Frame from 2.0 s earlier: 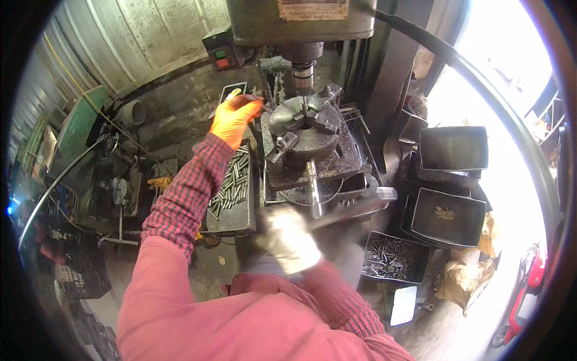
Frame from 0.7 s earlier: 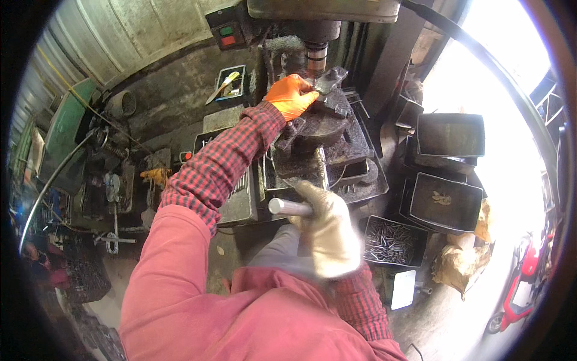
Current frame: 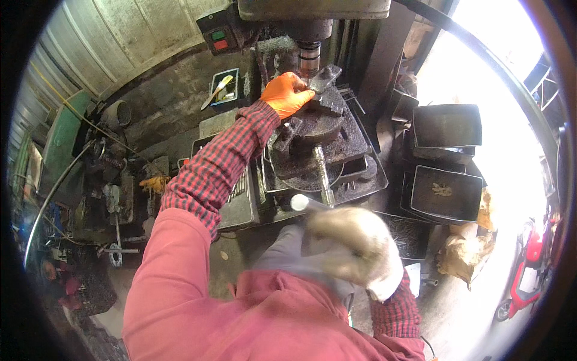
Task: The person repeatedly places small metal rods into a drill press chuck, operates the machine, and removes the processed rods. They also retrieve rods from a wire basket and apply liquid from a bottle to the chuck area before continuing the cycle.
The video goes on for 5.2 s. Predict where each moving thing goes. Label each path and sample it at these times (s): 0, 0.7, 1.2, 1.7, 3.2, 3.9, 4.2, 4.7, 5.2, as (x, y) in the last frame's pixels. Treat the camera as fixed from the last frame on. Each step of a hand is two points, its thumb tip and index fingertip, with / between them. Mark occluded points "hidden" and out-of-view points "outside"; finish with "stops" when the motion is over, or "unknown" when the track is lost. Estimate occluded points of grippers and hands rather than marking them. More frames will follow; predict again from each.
small oil brush: (216, 92) (216, 92) (216, 92) (213, 87) (275, 88) (215, 90) stops
long steel drill press feed lever: (509, 77) (509, 77) (509, 77) (509, 77) (509, 77) (509, 77) (509, 100) (502, 144) (500, 164)
left hand: (313, 95)/(299, 87) (313, 96)/(303, 91) (220, 92)/(202, 81) (202, 95)/(200, 93) (257, 96)/(259, 89) (210, 98)/(201, 96) (215, 169)/(209, 162) (230, 239)/(231, 240) (224, 249)/(224, 253)
right hand: (325, 250)/(325, 220) (285, 197)/(258, 205) (433, 229)/(414, 221) (425, 247)/(407, 238) (427, 258)/(410, 250) unknown

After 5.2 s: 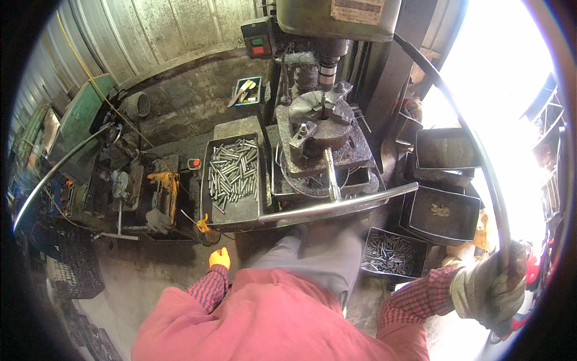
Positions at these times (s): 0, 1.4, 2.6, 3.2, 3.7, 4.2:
long steel drill press feed lever: (471, 134) (456, 136) (463, 135) (471, 132) (475, 129) (481, 126)
right hand: (508, 318)/(510, 294) (497, 305)/(480, 305) (505, 309)/(487, 303) (512, 257)/(498, 277) (520, 252)/(507, 271) (527, 244)/(527, 251)

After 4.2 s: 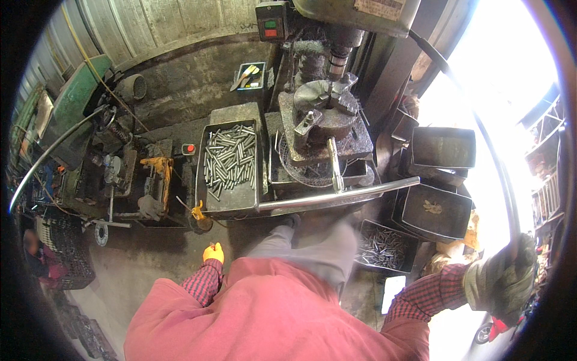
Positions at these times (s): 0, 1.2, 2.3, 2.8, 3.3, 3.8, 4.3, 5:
long steel drill press feed lever: (483, 128) (503, 108) (503, 108) (503, 108) (503, 108) (503, 108) hidden hidden
left hand: (218, 243)/(217, 249) (259, 177)/(259, 167) (290, 103)/(286, 94) (328, 99)/(322, 94) (328, 96)/(327, 95) (322, 103)/(323, 93) (264, 91)/(262, 83) (290, 180)/(290, 173)
right hand: (523, 242)/(522, 250) (530, 255)/(532, 211) (428, 161)/(405, 166) (260, 208)/(263, 196) (317, 220)/(329, 194) (343, 220)/(359, 198) (348, 213)/(363, 208) (336, 233)/(353, 215)

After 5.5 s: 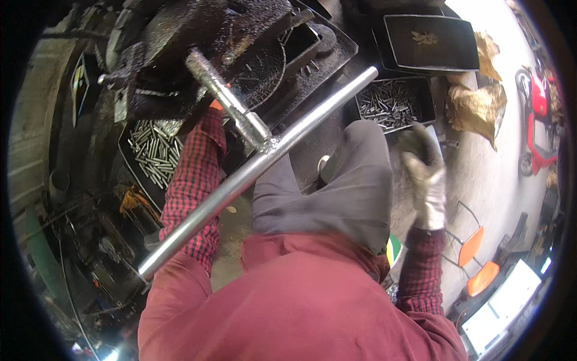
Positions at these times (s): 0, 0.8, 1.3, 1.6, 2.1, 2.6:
left hand: (233, 76)/(230, 76) (246, 87)/(242, 85) (240, 91)/(238, 88) (238, 94)/(237, 91) (231, 93)/(231, 89) (195, 215)/(189, 206)
right hand: (406, 157)/(415, 129) (473, 188)/(477, 162) (460, 189)/(466, 164) (456, 185)/(461, 161) (455, 184)/(458, 159) (441, 175)/(433, 135)

